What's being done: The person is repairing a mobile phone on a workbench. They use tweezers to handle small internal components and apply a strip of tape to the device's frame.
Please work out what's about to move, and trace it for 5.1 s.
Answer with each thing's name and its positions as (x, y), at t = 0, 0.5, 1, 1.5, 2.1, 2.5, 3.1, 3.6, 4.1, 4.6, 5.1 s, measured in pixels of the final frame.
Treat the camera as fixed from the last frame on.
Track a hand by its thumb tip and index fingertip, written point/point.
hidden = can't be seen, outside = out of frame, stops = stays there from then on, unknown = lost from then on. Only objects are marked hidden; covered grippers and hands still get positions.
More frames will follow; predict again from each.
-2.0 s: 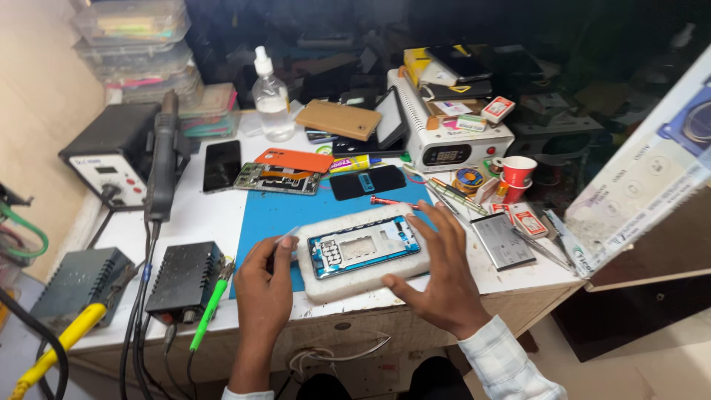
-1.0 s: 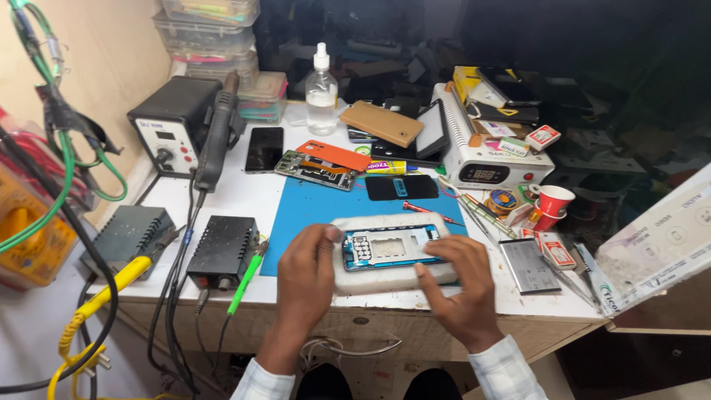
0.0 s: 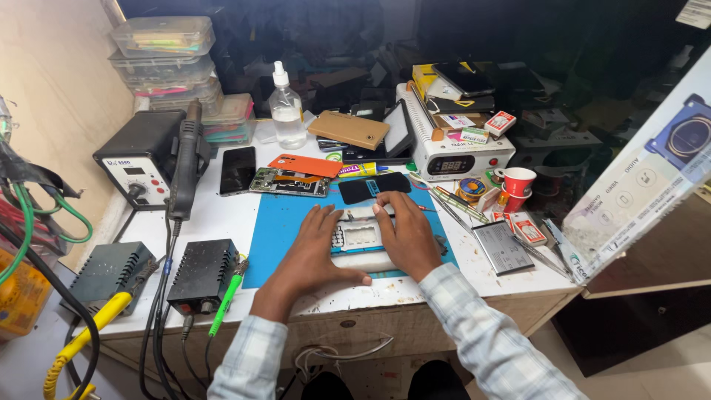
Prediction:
small clear plastic bag: (363, 212) (365, 204) (371, 203) (361, 203) (369, 203) (369, 205) (367, 198) (372, 126) (367, 183) (367, 188) (359, 198)
left hand: (366, 288)/(336, 211) (375, 275)/(347, 195) unknown
right hand: (378, 206)/(381, 203) (381, 201)/(386, 200) (386, 201)/(390, 202) (376, 201)/(381, 201) (385, 202)/(389, 201) (385, 203)/(389, 204) (383, 192)/(387, 192) (375, 138)/(381, 137) (374, 186)/(375, 183) (380, 199)/(382, 194) (375, 206)/(374, 203)

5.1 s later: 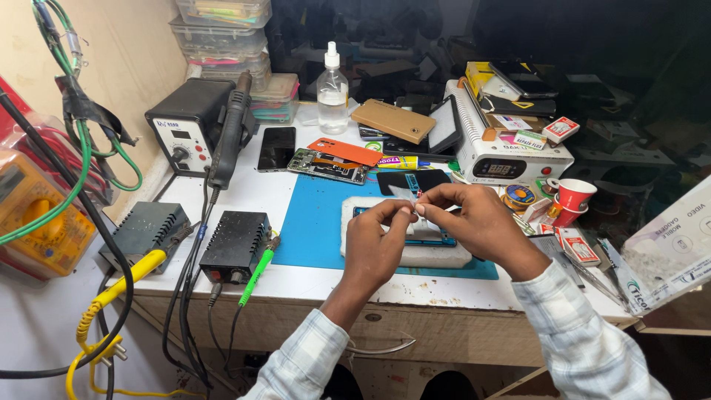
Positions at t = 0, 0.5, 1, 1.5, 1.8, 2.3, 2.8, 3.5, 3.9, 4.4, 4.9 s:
small clear plastic bag: (405, 198) (406, 203) (413, 203) (413, 202) (414, 201) (413, 209) (417, 193) (424, 183) (425, 181) (410, 192) (399, 196)
left hand: (406, 209)/(413, 208) (406, 220)/(413, 207) (409, 204)/(411, 212) (410, 207)/(415, 209) (413, 209)/(416, 209) (410, 212)/(400, 220) (404, 200)/(397, 208) (409, 171)/(414, 181) (407, 173)/(414, 180) (392, 189)/(399, 194) (396, 197)/(394, 194)
right hand: (422, 209)/(420, 206) (418, 209)/(420, 200) (418, 215)/(417, 215) (420, 217)/(421, 218) (421, 214)/(422, 221) (424, 216)/(426, 206) (431, 208)/(422, 203) (442, 201)/(429, 194) (449, 200)/(434, 193) (431, 206)/(426, 199) (416, 211)/(412, 202)

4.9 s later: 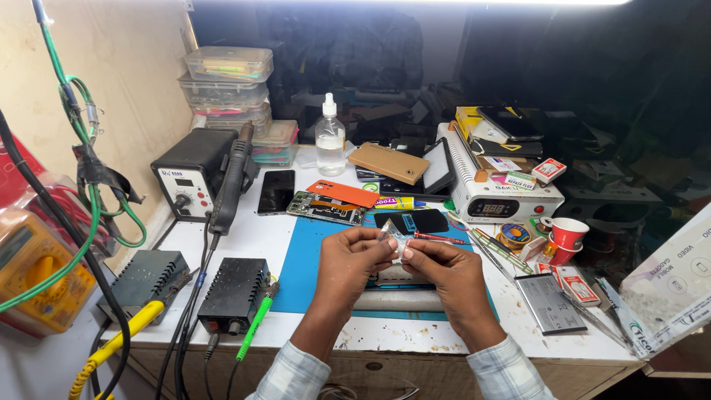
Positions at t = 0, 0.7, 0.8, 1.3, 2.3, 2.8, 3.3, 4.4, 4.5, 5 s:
small clear plastic bag: (396, 239) (399, 241) (395, 240) (394, 243) (387, 236) (379, 239) (336, 247) (322, 256) (325, 255) (322, 250)
left hand: (393, 241)/(391, 237) (394, 246)/(391, 236) (394, 244)/(392, 235) (393, 245)/(392, 240) (379, 230)/(387, 236) (367, 236)/(376, 238) (325, 246)/(335, 247) (315, 241)/(311, 238) (315, 241)/(310, 239) (320, 244)/(315, 250)
right hand: (413, 253)/(409, 243) (413, 253)/(411, 243) (413, 254)/(411, 241) (407, 256)/(406, 245) (441, 254)/(436, 253) (488, 267)/(492, 262) (481, 275)/(484, 271) (349, 310)/(350, 236) (354, 311)/(356, 238) (352, 312)/(357, 246)

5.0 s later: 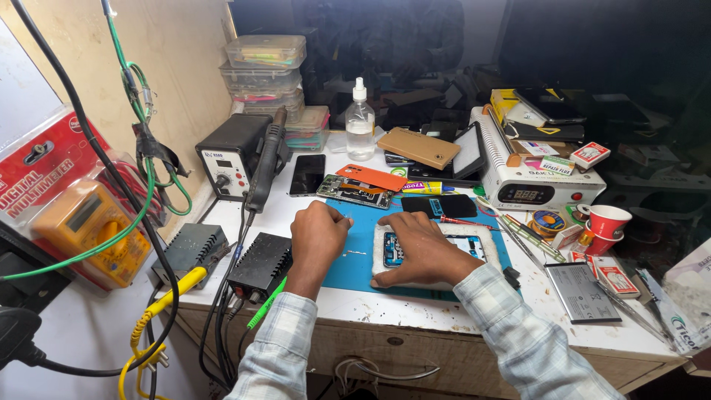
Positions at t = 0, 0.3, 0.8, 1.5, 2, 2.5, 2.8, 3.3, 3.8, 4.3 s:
small clear plastic bag: (351, 230) (353, 234) hidden hidden (321, 206) stops
tiny thin strip component: (355, 252) (355, 252) (355, 252) (350, 248) (401, 234) (457, 220) (460, 221) (449, 225) stops
left hand: (349, 223)/(344, 229) (345, 225)/(343, 231) (343, 207)/(342, 215) (316, 222)/(337, 234) (306, 221)/(329, 242) (333, 218)/(352, 243) (380, 212)/(386, 235) (446, 218)/(436, 229) (441, 224)/(437, 229) (442, 221)/(438, 223)
right hand: (377, 287)/(384, 226) (378, 288)/(385, 227) (378, 288)/(385, 226) (359, 253)/(362, 244) (359, 240)/(365, 238) (462, 224)/(470, 220) (465, 226)/(475, 217) (458, 231)/(465, 221) (454, 235)/(465, 214) (459, 229)/(465, 221)

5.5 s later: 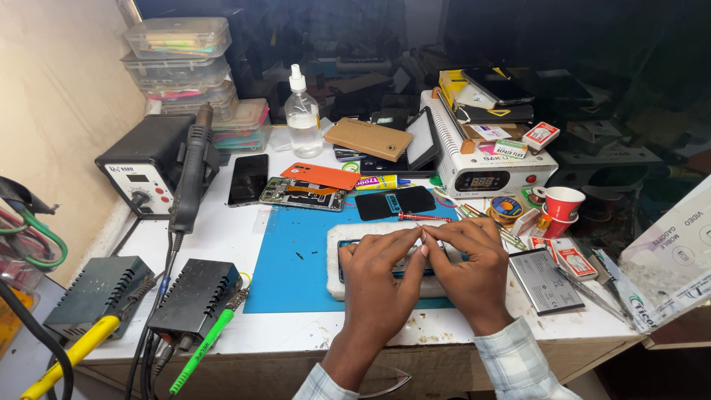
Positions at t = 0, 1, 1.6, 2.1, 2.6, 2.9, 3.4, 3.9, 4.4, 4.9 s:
left hand: (422, 253)/(421, 233) (405, 249)/(414, 230) (402, 251)/(411, 231) (400, 253)/(411, 232) (400, 254)/(409, 232) (400, 255)/(409, 233) (399, 255)/(408, 233) (406, 247)/(406, 234) (397, 245)/(400, 244) (410, 247)/(405, 227)
right hand: (429, 238)/(429, 225) (420, 242)/(419, 228) (418, 241)/(418, 230) (416, 241)/(417, 230) (415, 241)/(415, 230) (415, 242)/(414, 231) (415, 242)/(415, 231) (414, 244)/(415, 233) (425, 240)/(427, 234) (417, 242)/(419, 240)

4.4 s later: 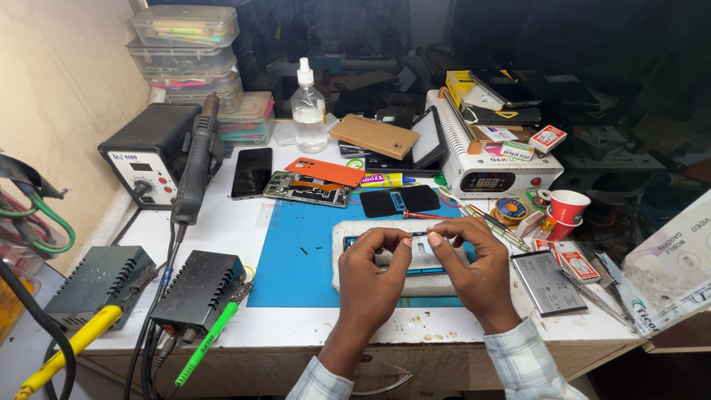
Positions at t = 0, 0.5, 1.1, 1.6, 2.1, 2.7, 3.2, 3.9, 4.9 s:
metal tweezers: hidden hidden hidden hidden hidden hidden (473, 224) (513, 194) (474, 241)
left hand: (405, 243)/(407, 242) (419, 246)/(414, 226) (410, 245)/(411, 240) (410, 248)/(412, 244) (411, 249)/(413, 246) (412, 250)/(413, 245) (408, 250)/(408, 244) stops
right hand: (433, 239)/(435, 233) (425, 241)/(427, 238) (424, 245)/(428, 239) (418, 247)/(426, 241) (415, 249)/(425, 242) (416, 248)/(424, 239) (464, 228)/(473, 222) (521, 195)/(521, 166) (450, 238)/(461, 230)

